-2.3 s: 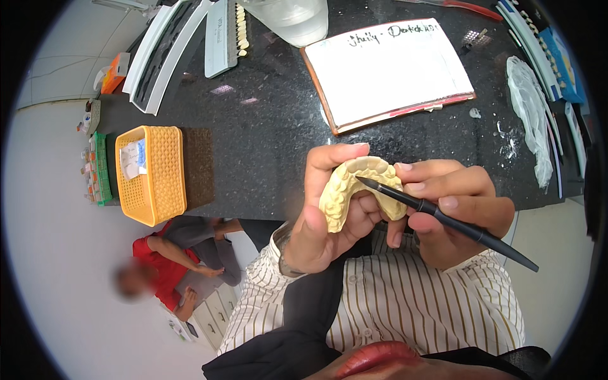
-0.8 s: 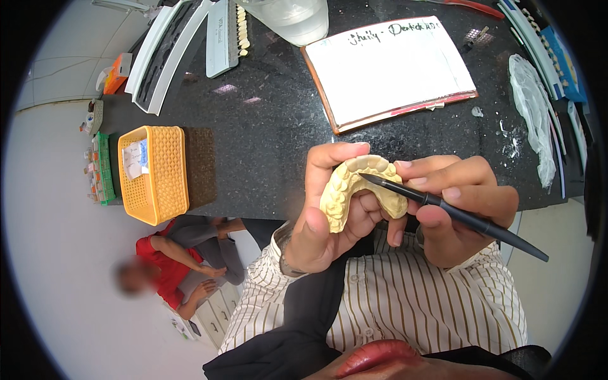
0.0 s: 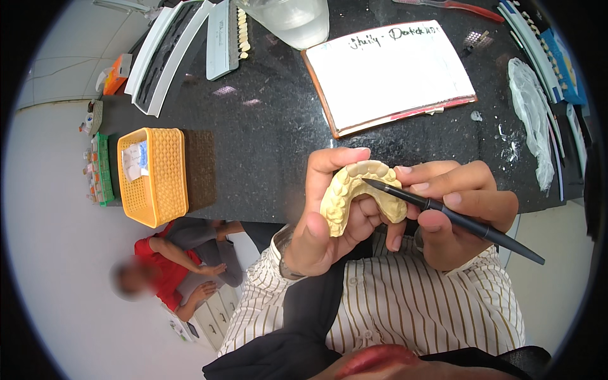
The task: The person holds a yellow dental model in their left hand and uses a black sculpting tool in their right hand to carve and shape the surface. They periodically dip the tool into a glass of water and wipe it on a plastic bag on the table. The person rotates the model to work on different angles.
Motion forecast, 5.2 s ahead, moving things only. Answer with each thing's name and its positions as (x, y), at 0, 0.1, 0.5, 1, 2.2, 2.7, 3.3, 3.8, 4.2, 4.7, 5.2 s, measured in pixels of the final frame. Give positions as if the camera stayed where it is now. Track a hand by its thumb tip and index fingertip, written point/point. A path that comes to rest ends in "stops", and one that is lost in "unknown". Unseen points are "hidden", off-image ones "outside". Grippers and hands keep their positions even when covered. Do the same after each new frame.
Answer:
yellow dental model: (359, 182) (358, 183) (360, 184) (359, 181) (354, 177) (354, 178) (353, 177) (354, 179) (356, 171) (345, 165) (348, 168)
black sculpting brush tool: (454, 217) (454, 217) (454, 214) (456, 209) (443, 222) (446, 221) (447, 221) (448, 221) (508, 240) (572, 167) (568, 156)
left hand: (284, 225)/(347, 139) (288, 222)/(344, 137) (284, 226)/(341, 138) (291, 219)/(352, 138) (282, 219)/(343, 136) (288, 218)/(345, 137) (282, 218)/(343, 137) (291, 220)/(348, 140) (278, 198)/(342, 127) (275, 189)/(333, 120) (275, 191)/(337, 125)
right hand: (399, 232)/(448, 197) (401, 232)/(448, 196) (420, 236)/(448, 192) (419, 217)/(457, 188) (392, 220)/(438, 204) (397, 220)/(440, 199) unknown

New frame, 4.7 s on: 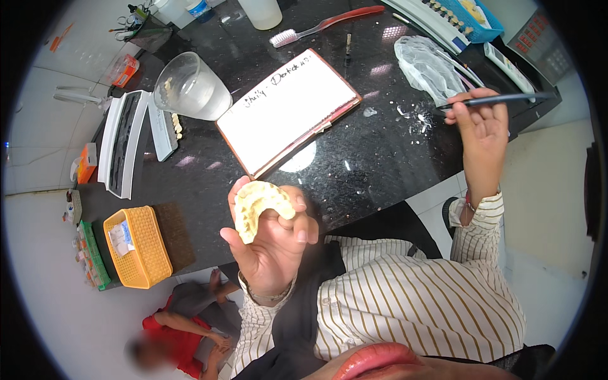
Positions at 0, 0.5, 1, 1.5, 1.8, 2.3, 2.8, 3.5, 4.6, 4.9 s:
yellow dental model: (258, 200) (260, 202) (260, 202) (264, 197) (264, 200) (273, 203) stops
black sculpting brush tool: (494, 99) (485, 92) (481, 95) (480, 112) (375, 160) (358, 186) (354, 184) stops
left hand: (214, 232)/(240, 171) (214, 233)/(243, 174) (214, 233)/(242, 174) (218, 226)/(248, 168) (220, 230)/(250, 175) (235, 243)/(259, 173) (237, 244)/(259, 174) (238, 247)/(259, 174) (234, 248)/(260, 176) (239, 244)/(265, 176)
right hand: (461, 105)/(471, 91) (450, 106)/(459, 91) (447, 109)/(455, 94) (449, 119)/(462, 99) (326, 180)/(353, 151) (306, 204)/(336, 174) (305, 202)/(335, 173) (309, 203)/(337, 177) stops

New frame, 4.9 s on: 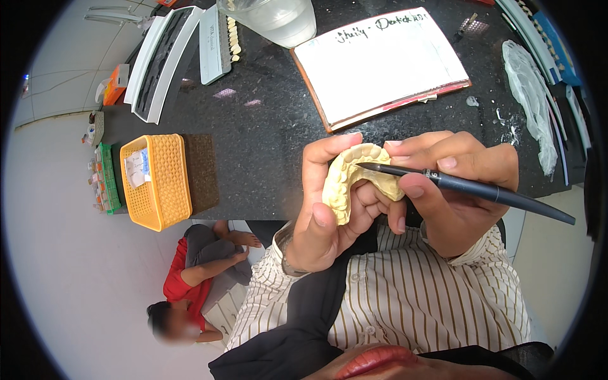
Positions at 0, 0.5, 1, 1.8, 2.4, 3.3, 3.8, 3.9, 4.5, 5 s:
black sculpting brush tool: (468, 186) (465, 186) (465, 180) (425, 222) (422, 219) (427, 221) (437, 210) stops
left hand: (305, 213)/(345, 129) (298, 218)/(343, 128) (280, 206)/(337, 126) (293, 206)/(327, 126) (296, 205)/(334, 124) stops
right hand: (407, 188)/(453, 166) (405, 188)/(451, 165) (414, 179)/(459, 152) (393, 214)/(411, 213) (396, 214)/(406, 209) (394, 217)/(410, 213) (403, 215)/(432, 192) (401, 214)/(431, 191) (409, 214)/(435, 189) (408, 218)/(435, 192)

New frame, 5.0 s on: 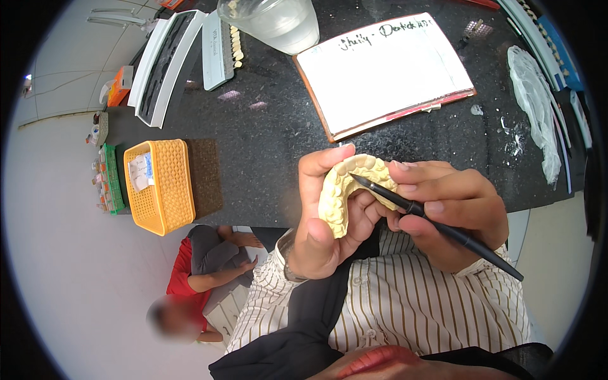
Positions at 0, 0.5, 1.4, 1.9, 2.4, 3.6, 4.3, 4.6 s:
left hand: (298, 234)/(332, 139) (288, 238)/(328, 140) (277, 245)/(327, 137) (279, 247)/(328, 138) unknown

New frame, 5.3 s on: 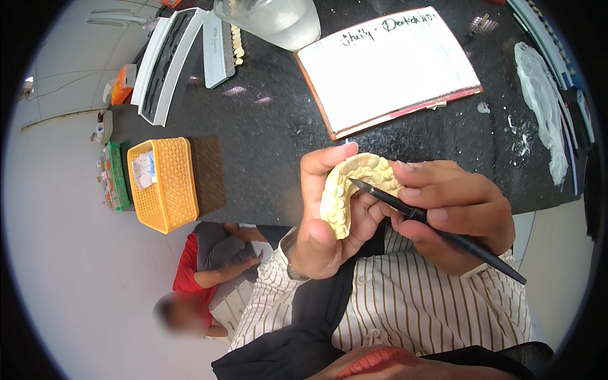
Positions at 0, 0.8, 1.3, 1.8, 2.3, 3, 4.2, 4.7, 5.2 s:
yellow dental model: (353, 178) (355, 176) (355, 178) (356, 171) (351, 172) (352, 174) (363, 208) (366, 194) (378, 195)
black sculpting brush tool: (439, 228) (442, 225) (468, 225) (437, 232) (429, 229) (432, 228) (482, 196) (482, 181) (481, 185)
left hand: (271, 245)/(329, 136) (284, 249)/(335, 136) (263, 196)/(340, 129) (264, 213)/(331, 128) (260, 226)/(328, 134) (264, 236)/(327, 138) (416, 242)/(314, 174) (426, 211)/(319, 174) (433, 203)/(334, 184)
right hand: (403, 232)/(434, 215) (396, 227)/(432, 210) (444, 233)/(476, 210) (405, 235)/(442, 223) (399, 224)/(427, 220) (402, 224)/(432, 218) (453, 162)/(479, 155) (444, 142)/(461, 132) unknown

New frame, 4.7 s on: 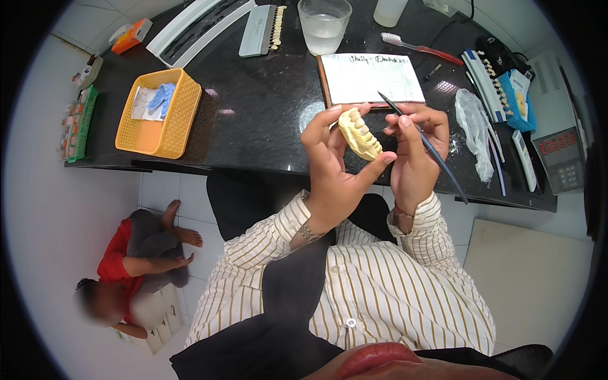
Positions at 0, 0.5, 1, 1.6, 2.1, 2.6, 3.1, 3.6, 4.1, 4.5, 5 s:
yellow dental model: (358, 135) (365, 138) (359, 141) (357, 141) (355, 144) (359, 143) (377, 154) (364, 169) (357, 171) (362, 163) (365, 162)
black sculpting brush tool: (427, 143) (426, 145) (426, 147) (427, 140) (445, 167) (415, 188) (438, 174) (425, 181) (416, 179) (419, 181) (422, 183)
left hand: (391, 160)/(339, 109) (394, 159)/(349, 114) (390, 163)/(350, 116) (385, 160)/(346, 118) (388, 164)/(344, 122) (393, 166)/(345, 113) (378, 175)/(370, 132) (366, 192)/(362, 156) (362, 193)/(357, 159) (369, 184)/(359, 152) (369, 183)/(363, 142)

